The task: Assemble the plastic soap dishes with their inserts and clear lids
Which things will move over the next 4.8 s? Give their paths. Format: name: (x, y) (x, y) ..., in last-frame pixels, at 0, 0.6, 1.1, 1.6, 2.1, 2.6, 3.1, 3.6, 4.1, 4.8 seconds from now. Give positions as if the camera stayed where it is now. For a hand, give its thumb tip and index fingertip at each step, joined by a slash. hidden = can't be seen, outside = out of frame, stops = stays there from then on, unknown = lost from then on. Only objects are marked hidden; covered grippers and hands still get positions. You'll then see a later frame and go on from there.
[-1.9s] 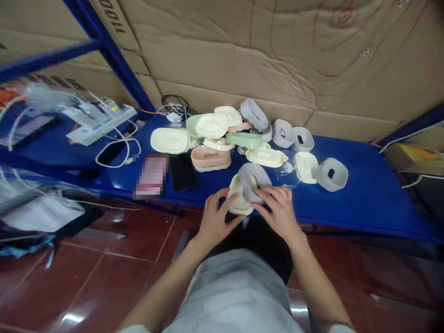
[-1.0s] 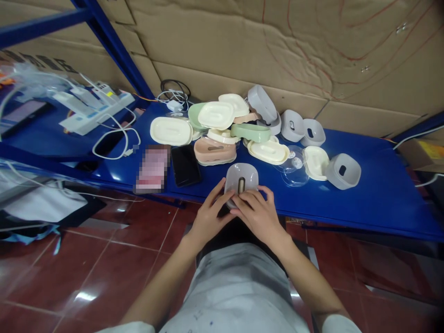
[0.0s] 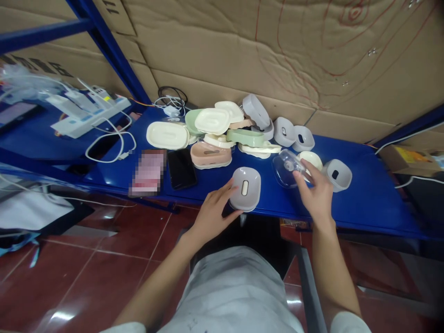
grey soap dish insert: (245, 189) (245, 191) (246, 193) (247, 191) (247, 191) (315, 164) (338, 147) (334, 146) stops
clear plastic lid: (289, 167) (247, 186) (248, 188) (250, 187) (249, 187) (315, 157) (338, 144) stops
cream soap dish base: (262, 148) (262, 148) (262, 148) (262, 148) (262, 148) (262, 148) (262, 148) (262, 148) (254, 160) (238, 180)
left hand: (239, 209)/(239, 188) (241, 211)/(236, 184) (242, 212)/(238, 187) (240, 209)/(240, 188) (241, 209)/(238, 189) (237, 207)/(241, 192) (230, 203)/(236, 198) (230, 203)/(236, 198) (255, 191)/(256, 175) (229, 191)/(226, 199)
right hand: (294, 174)/(300, 161) (251, 212)/(247, 192) (250, 214)/(248, 195) (253, 212)/(249, 195) (249, 214)/(248, 196) (315, 178)/(329, 158) (336, 155)/(348, 140) (335, 151)/(336, 143) (300, 185)/(304, 172) (295, 195)/(300, 178)

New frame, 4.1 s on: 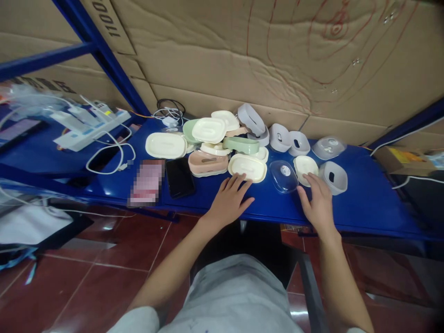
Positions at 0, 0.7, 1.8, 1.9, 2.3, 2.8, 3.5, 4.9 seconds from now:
cream soap dish base: (248, 167) (228, 187) (236, 199) (236, 200) (231, 213) (235, 201) (240, 201) hidden
grey soap dish insert: (333, 178) (333, 178) (325, 174) (298, 176) (234, 198) (234, 199) (238, 201) (340, 188)
clear plastic lid: (283, 176) (283, 176) (283, 176) (283, 176) (283, 176) (283, 176) (237, 199) (342, 186)
left hand: (253, 198)/(253, 181) (225, 198)/(223, 206) (249, 221)/(249, 209) (246, 221)/(241, 197) (235, 225)/(223, 194) (233, 223)/(229, 198) (240, 221)/(227, 193) (230, 217)/(237, 207)
right hand: (297, 189)/(300, 176) (292, 200)/(296, 183) (318, 197)/(325, 187) (294, 203)/(296, 191) (238, 223)/(236, 213) (258, 210)/(255, 192) (243, 221)/(242, 206) (328, 199)/(355, 192)

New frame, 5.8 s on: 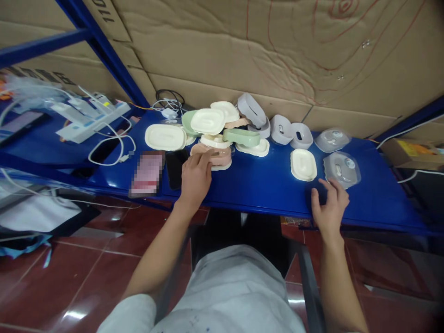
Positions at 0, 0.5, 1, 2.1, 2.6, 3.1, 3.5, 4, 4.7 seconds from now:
pink soap dish insert: (213, 155) (235, 165) (263, 161) (282, 166) (282, 166) (282, 166) (282, 166) (294, 170) (256, 189)
cream soap dish base: (220, 167) (236, 180) (252, 183) (239, 192) (242, 187) (247, 197) (247, 197) (247, 197) (235, 194)
clear plastic lid: hidden (240, 158) (266, 153) (279, 158) stops
cream soap dish base: (303, 165) (296, 171) (295, 171) (305, 175) (318, 169) (239, 184) (232, 179) (248, 155) (264, 158)
left hand: (209, 163)/(214, 152) (227, 168)/(231, 161) (252, 165)/(256, 162) (235, 206)/(236, 204) (240, 201)/(240, 197) (239, 199)/(240, 194) (235, 197)/(234, 194) (251, 169)/(248, 164) (232, 209)/(231, 181)
right hand: (313, 191)/(319, 181) (294, 190)/(295, 179) (259, 195)/(261, 181) (297, 191)/(297, 186) (320, 186)/(321, 182) (267, 209)/(263, 198) (269, 202)/(272, 182) (301, 182)/(300, 177) (257, 209)/(253, 202)

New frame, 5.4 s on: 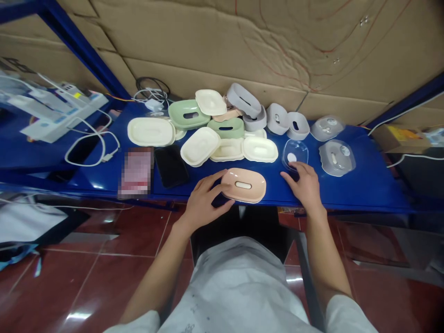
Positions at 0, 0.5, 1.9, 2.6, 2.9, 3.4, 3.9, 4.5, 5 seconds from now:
pink soap dish insert: (243, 185) (244, 186) (245, 188) (314, 159) stops
clear plastic lid: (295, 154) (261, 180) (248, 185) (316, 156) stops
cream soap dish base: (260, 149) (260, 149) (260, 149) (261, 148) (249, 173) (242, 185) (230, 191) (237, 182) (238, 182)
grey soap dish insert: (277, 118) (277, 118) (277, 118) (277, 118) (277, 118) (281, 115) (243, 179) (237, 181) (238, 181)
left hand: (230, 198)/(231, 188) (236, 201)/(230, 176) (236, 201)/(231, 177) (228, 192)/(233, 187) (232, 196)/(234, 181) (231, 197)/(234, 191) (231, 197)/(223, 169) (227, 194)/(228, 181) (227, 196)/(227, 182)
right hand: (282, 172)/(290, 165) (287, 174)/(280, 177) (251, 205)/(246, 186) (267, 175)/(264, 155) (251, 190)/(245, 182) (279, 125)/(283, 121) (263, 201)/(254, 189) (253, 195)/(245, 182) (268, 126)/(277, 121)

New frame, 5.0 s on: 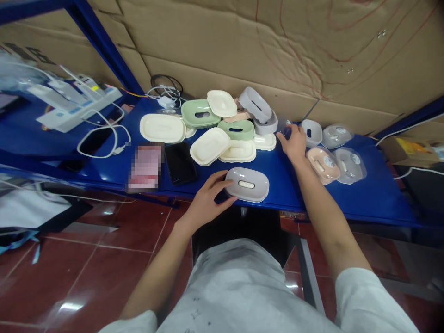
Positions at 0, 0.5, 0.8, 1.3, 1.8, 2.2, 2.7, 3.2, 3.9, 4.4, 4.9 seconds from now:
cream soap dish base: (246, 185) (245, 200) hidden hidden hidden hidden hidden hidden hidden hidden hidden
grey soap dish insert: (247, 184) (245, 187) (245, 189) (246, 188) (288, 156) (293, 142) stops
clear plastic lid: (287, 129) (247, 182) (246, 185) (247, 184) (289, 153) (294, 139) stops
cream soap dish base: (239, 152) (239, 152) (239, 152) (239, 152) (239, 152) (239, 152) (246, 163) (249, 177) (250, 189) (251, 178) (250, 178)
green soap dish insert: (237, 130) (237, 130) (237, 130) (237, 130) (237, 130) (237, 130) (237, 130) (250, 138) (250, 177) stops
left hand: (233, 197)/(235, 184) (237, 198)/(225, 165) (235, 197)/(234, 175) (236, 197)/(235, 175) (234, 194)/(236, 175) (225, 180)/(228, 166) (228, 164)/(224, 148) (240, 188)/(243, 186) stops
right hand: (276, 131)/(285, 127) (267, 196)/(262, 183) (260, 204)/(253, 188) (254, 208)/(253, 191) (286, 167)/(291, 154) (257, 160)/(251, 146) (258, 166)/(249, 158) (254, 150)/(253, 143) (262, 187)/(255, 175) (247, 122)/(240, 113) (258, 98)/(252, 94)

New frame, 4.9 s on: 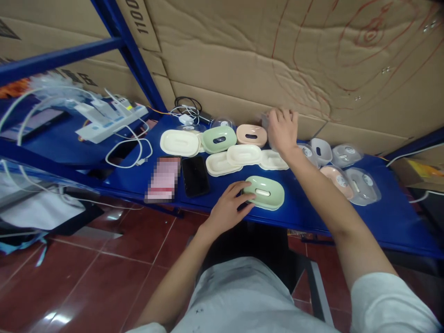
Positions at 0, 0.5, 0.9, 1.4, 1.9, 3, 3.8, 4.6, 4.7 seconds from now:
green soap dish insert: (264, 192) (261, 196) (262, 195) (268, 199) (430, 210) (394, 210) stops
clear plastic lid: (271, 120) (267, 192) (264, 192) (270, 195) (442, 211) (398, 207) stops
cream soap dish base: (273, 160) (273, 160) (273, 160) (273, 160) (273, 160) (276, 171) (273, 186) (256, 207) (256, 209)
grey soap dish insert: (321, 151) (321, 151) (321, 151) (321, 151) (321, 151) (321, 151) (319, 148) (272, 197) (267, 197)
left hand: (253, 203)/(257, 198) (252, 204)/(253, 180) (254, 206)/(256, 187) (255, 208)/(257, 192) (251, 200)/(254, 193) (250, 199)/(254, 191) (253, 207)/(266, 195) (256, 212)/(260, 184) (255, 212)/(260, 185)
right hand: (272, 119)/(266, 114) (268, 201)/(261, 191) (260, 212)/(254, 199) (265, 212)/(268, 189) (409, 210)/outside (270, 185)/(265, 175) (309, 143)/(320, 151) (278, 216)/(269, 205) (272, 214)/(262, 204)

